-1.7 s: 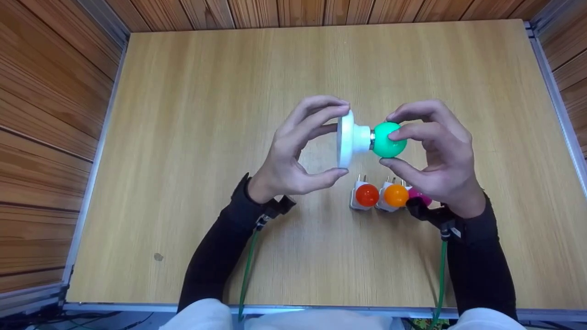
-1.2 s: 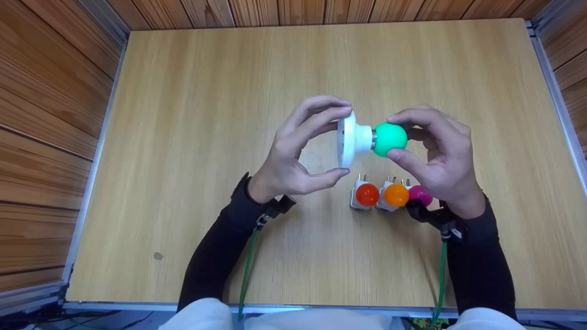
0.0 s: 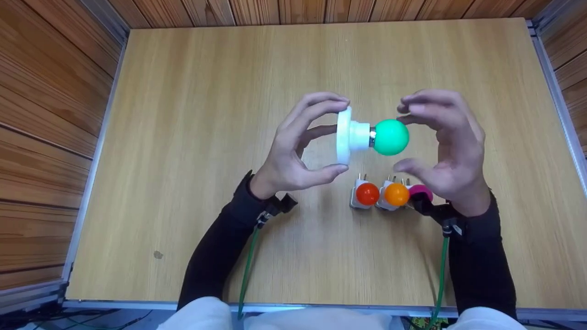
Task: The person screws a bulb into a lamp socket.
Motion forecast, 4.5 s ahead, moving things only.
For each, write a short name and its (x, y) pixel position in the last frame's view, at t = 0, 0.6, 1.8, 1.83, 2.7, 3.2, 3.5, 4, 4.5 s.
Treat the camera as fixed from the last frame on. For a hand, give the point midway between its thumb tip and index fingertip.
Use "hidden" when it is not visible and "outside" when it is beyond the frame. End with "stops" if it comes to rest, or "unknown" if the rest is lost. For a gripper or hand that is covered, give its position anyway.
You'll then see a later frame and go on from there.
right hand: (406, 135) (394, 153) (386, 142) (386, 142) (387, 138) (387, 139) (392, 143) (385, 149) (385, 145)

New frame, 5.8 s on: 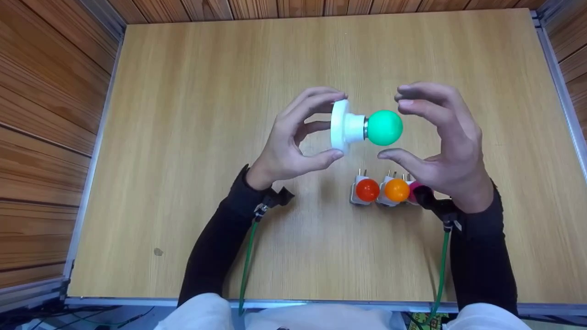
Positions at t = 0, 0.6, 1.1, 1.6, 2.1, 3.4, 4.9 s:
green bulb: (383, 127) (384, 133) (385, 131) (373, 143) (372, 140) (340, 180) (321, 182)
round white lamp socket: (344, 126) (348, 130) (347, 131) (344, 148) (343, 147) (322, 183) (328, 190)
red bulb in white plug socket: (366, 190) (366, 190) (366, 190) (366, 190) (366, 190) (366, 190) (350, 190)
orange bulb in white plug socket: (394, 191) (394, 191) (394, 191) (394, 191) (394, 191) (394, 191) (371, 182)
pink bulb in white plug socket: (415, 190) (415, 190) (415, 190) (415, 190) (415, 190) (419, 191) (393, 185)
left hand: (346, 126) (349, 129) (351, 132) (356, 149) (354, 148) (330, 187) (332, 181)
right hand: (395, 131) (386, 141) (385, 142) (370, 153) (383, 149) (413, 191) (384, 186)

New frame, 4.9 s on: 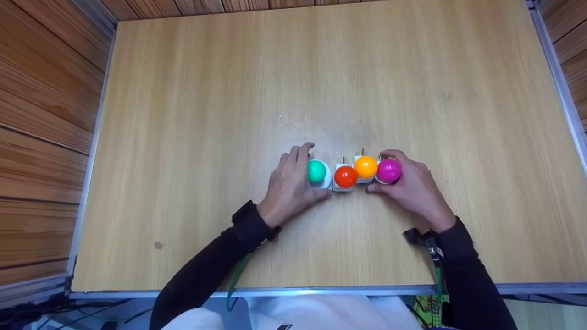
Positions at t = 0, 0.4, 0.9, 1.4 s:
green bulb: (316, 171) (318, 170) (312, 161) (307, 155)
round white lamp socket: (324, 179) (324, 177) (319, 166) (313, 167)
red bulb in white plug socket: (345, 178) (342, 175) (337, 160) (337, 159)
orange bulb in white plug socket: (365, 169) (363, 165) (358, 150) (357, 150)
pink bulb in white plug socket: (388, 171) (385, 170) (379, 156) (379, 154)
left hand: (327, 170) (332, 166) (324, 155) (312, 159)
right hand: (379, 173) (376, 171) (372, 160) (375, 158)

